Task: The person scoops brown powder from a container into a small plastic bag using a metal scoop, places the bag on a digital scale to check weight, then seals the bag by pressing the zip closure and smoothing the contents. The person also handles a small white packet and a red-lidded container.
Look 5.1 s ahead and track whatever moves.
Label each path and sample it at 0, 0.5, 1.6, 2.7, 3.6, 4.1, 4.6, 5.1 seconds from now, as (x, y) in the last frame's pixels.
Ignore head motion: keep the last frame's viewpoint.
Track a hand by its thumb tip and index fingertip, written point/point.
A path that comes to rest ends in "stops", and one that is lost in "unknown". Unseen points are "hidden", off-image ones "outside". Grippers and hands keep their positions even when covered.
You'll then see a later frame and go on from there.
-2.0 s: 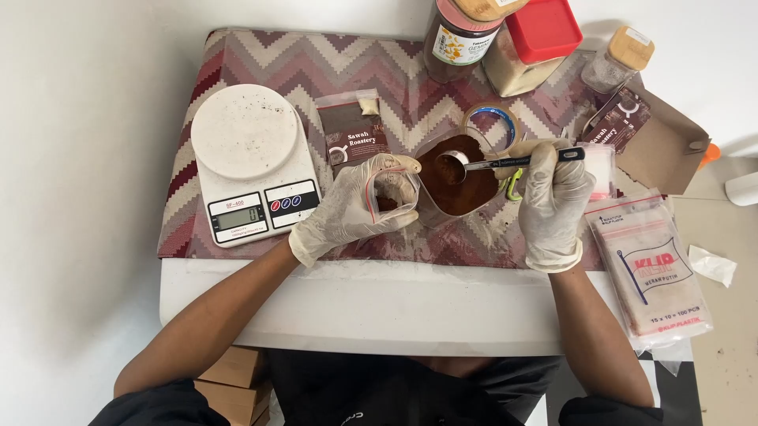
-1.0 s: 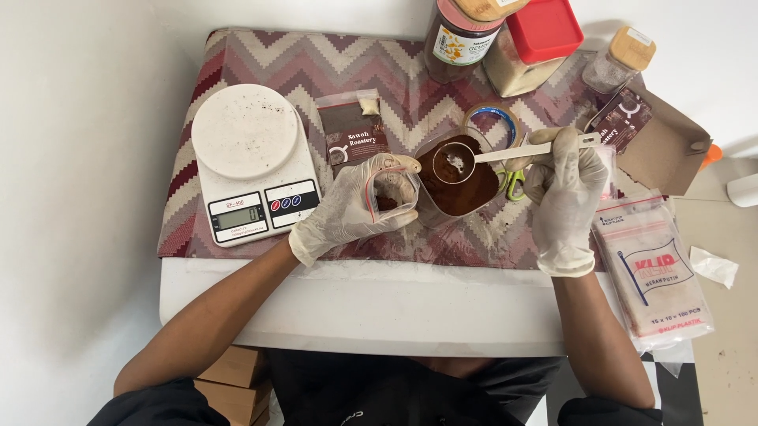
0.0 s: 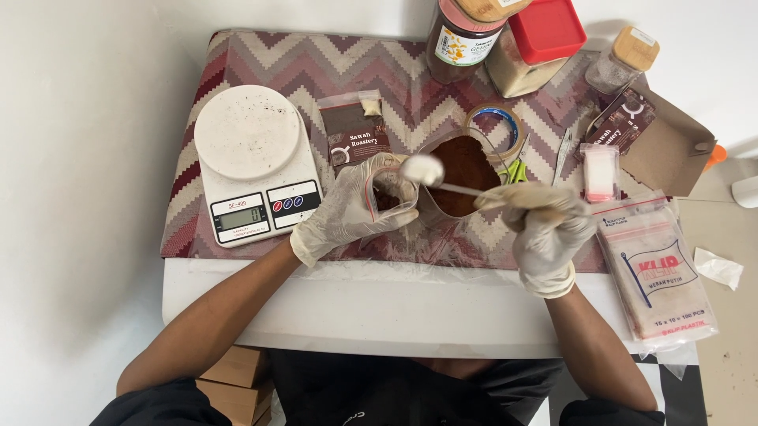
metal measuring scoop: (469, 192) (496, 166) (487, 169) (498, 183) (491, 164) (431, 217) (464, 188) (493, 151)
small clear zip bag of brown powder: (391, 195) (310, 134) (221, 107) (322, 142) (385, 200) (383, 208) (382, 203) (240, 92)
left hand: (417, 211)/(414, 178) (340, 125)/(324, 81) (245, 105)/(221, 26) (355, 149)/(350, 109) (413, 217)/(414, 195) (412, 228)/(417, 189) (402, 224)/(411, 192) (269, 78)/(251, 37)
right hand: (561, 191)/(493, 199) (549, 161)/(512, 156) (539, 158)/(507, 159) (531, 156)/(503, 175) (561, 153)/(526, 157) (487, 218)/(458, 212) (556, 179)/(502, 194) (563, 141)/(530, 148)

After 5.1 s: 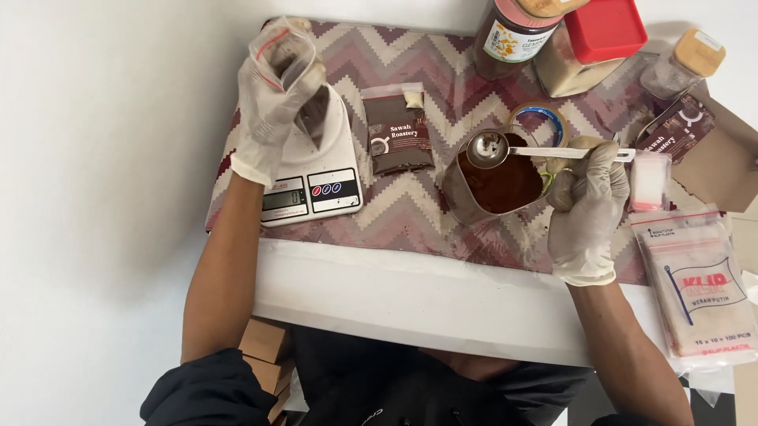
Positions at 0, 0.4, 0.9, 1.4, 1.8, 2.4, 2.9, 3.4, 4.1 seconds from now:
metal measuring scoop: (535, 151) (530, 156) (530, 158) (529, 160) (529, 160) (529, 180) (518, 188) (545, 164) (477, 214)
small clear zip bag of brown powder: (294, 80) (273, 80) (280, 82) (282, 82) (282, 83) (345, 119) (385, 142) (420, 198) (418, 207)
left hand: (322, 68)/(308, 28) (298, 86)/(267, 12) (304, 91)/(273, 14) (311, 93)/(289, 22) (310, 92)/(303, 47) (384, 117)/(368, 83) (414, 156)/(410, 123) (445, 233)/(448, 203) (447, 240)/(454, 209)
right hand: (611, 145)/(574, 151) (601, 144)/(566, 154) (598, 146)/(562, 153) (598, 145)/(561, 151) (599, 145)/(560, 151) (550, 175)/(533, 183) (551, 166)/(523, 184) (610, 152)/(572, 156) (533, 209)/(505, 198)

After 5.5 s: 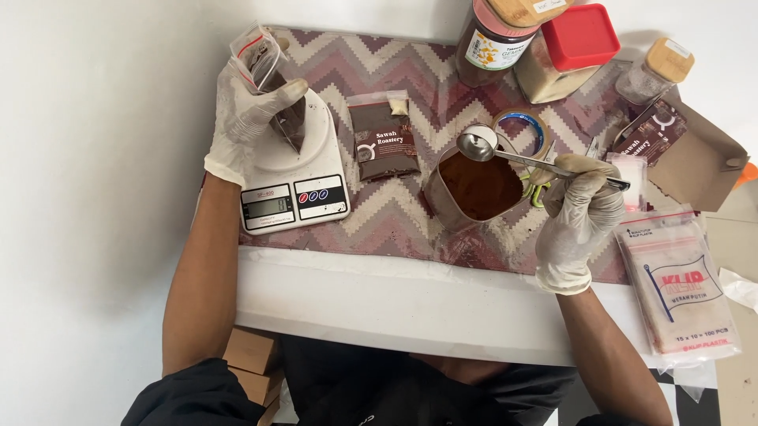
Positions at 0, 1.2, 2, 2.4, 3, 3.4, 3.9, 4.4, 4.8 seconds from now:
metal measuring scoop: (528, 161) (534, 161) (511, 200) (514, 186) (530, 162) (463, 209) (510, 185) (506, 189) (508, 181)
small clear zip bag of brown powder: (272, 88) (284, 87) (384, 158) (382, 156) (409, 198) stops
left hand: (301, 86)/(281, 46) (309, 77)/(287, 76) (412, 173)/(401, 127) (413, 175)/(405, 129) (429, 224)/(442, 192) (434, 232)/(442, 196) (436, 226)/(443, 193) (431, 227)/(444, 192) (429, 226)/(443, 188)
right hand: (596, 170)/(560, 164) (603, 168)/(567, 161) (539, 176)/(520, 182) (540, 166)/(517, 180) (606, 156)/(568, 162) (518, 241)/(501, 229) (596, 211)/(539, 215) (518, 199)/(517, 193) (515, 185)/(509, 182)

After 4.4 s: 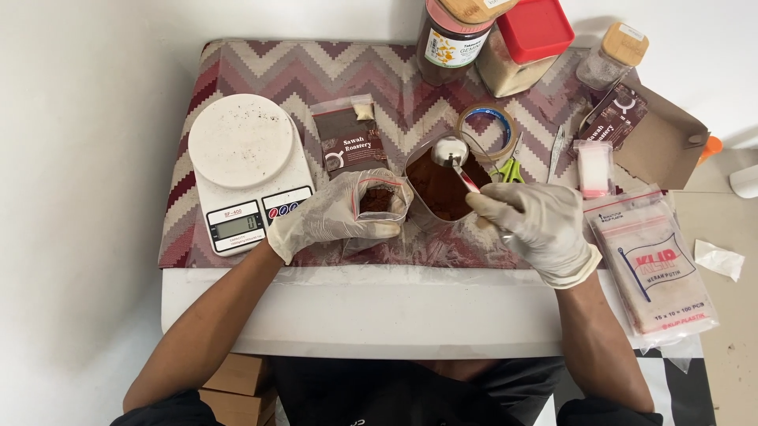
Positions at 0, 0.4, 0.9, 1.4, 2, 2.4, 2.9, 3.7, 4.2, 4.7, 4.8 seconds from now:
metal measuring scoop: (473, 188) (475, 180) (480, 179) (486, 164) (429, 226) (431, 220) (495, 154) (472, 165) (475, 164) (477, 166) (482, 166)
small clear zip bag of brown powder: (378, 208) (377, 208) (378, 208) (379, 208) (376, 218) (375, 220) (308, 148) (209, 112) stops
left hand: (402, 234)/(412, 196) (400, 233)/(412, 192) (401, 232)/(410, 196) (403, 233)/(414, 198) (404, 235)/(411, 198) (404, 235)/(411, 196) (341, 150)/(333, 115) (232, 113)/(218, 61) (234, 111)/(210, 45) (233, 110)/(211, 46) (232, 98)/(209, 49)
right hand: (486, 197)/(485, 191) (482, 183)/(476, 180) (510, 152)/(487, 168) (556, 147)/(524, 153) (502, 189)/(462, 200) (536, 193)/(482, 202) (566, 150)/(531, 148) (535, 149)/(498, 157) (536, 149)/(502, 155) (540, 149)/(504, 159) (545, 155)/(508, 159)

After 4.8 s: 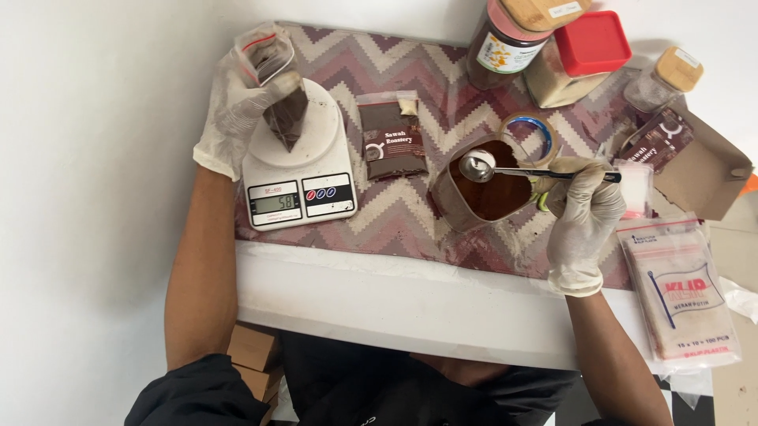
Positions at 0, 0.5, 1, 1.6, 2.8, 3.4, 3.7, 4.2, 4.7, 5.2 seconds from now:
metal measuring scoop: (527, 172) (530, 191) (551, 175) (527, 192) (473, 218) (625, 157) (701, 132) (653, 141) (584, 168) (584, 168)
small clear zip bag of brown powder: (277, 86) (365, 133) (387, 162) (390, 167) (412, 207) (418, 204) (420, 203) (419, 205) (420, 203) (400, 188)
left hand: (298, 78)/(282, 29) (399, 147)/(392, 106) (414, 174)/(414, 134) (414, 183)/(421, 142) (439, 227)/(451, 190) (436, 224)/(454, 196) (437, 221)/(454, 194) (436, 222)/(455, 193) (439, 219)/(456, 194) (422, 202)/(434, 167)
right hand: (595, 168)/(554, 168) (520, 203)/(516, 193) (588, 146)/(545, 162) (542, 176)/(514, 188) (523, 237)/(503, 226) (691, 152)/(645, 153) (745, 134)/(702, 139) (683, 141)/(663, 138) (579, 185)/(590, 183) (563, 151)/(560, 142)

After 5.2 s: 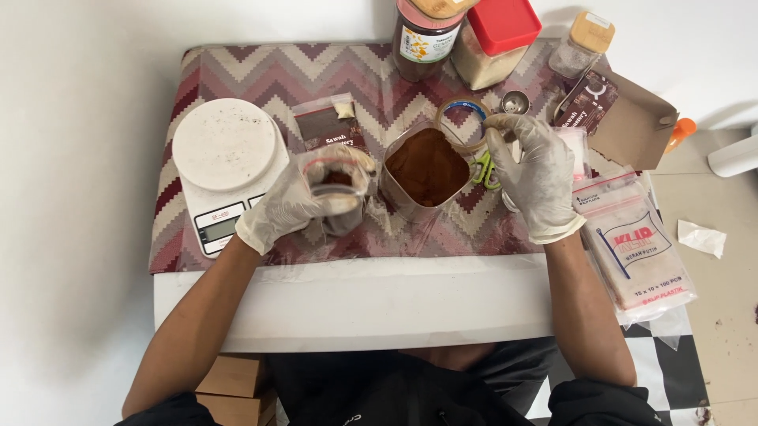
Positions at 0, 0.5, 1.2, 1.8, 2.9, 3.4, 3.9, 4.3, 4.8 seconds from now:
small clear zip bag of brown powder: (336, 193) (330, 186) (329, 183) (330, 184) (337, 191) (346, 214) (344, 212) (351, 189) (364, 207)
clear square canister of brown powder: (425, 172) (425, 172) (425, 172) (418, 179) (421, 159) (327, 41) (334, 54) stops
large square bamboo lid with label: (443, 5) outside (433, 128) (418, 164) (423, 140) (318, 3) (329, 16) (334, 21) (334, 21)
left hand: (360, 203)/(366, 166) (348, 188)/(357, 155) (354, 186)/(353, 146) (354, 187)/(353, 145) (363, 201)/(365, 159) (366, 228)/(383, 196) (364, 229)/(384, 196) (368, 194)/(371, 141) (375, 208)/(386, 163)
right hand: (490, 129)/(486, 122) (421, 23)/outside (425, 143)/(439, 86) (390, 201)/(415, 125) (399, 182)/(435, 108) (299, 37)/(346, 3) (308, 61)/(345, 4) (378, 129)/(356, 115) (393, 182)/(394, 174)

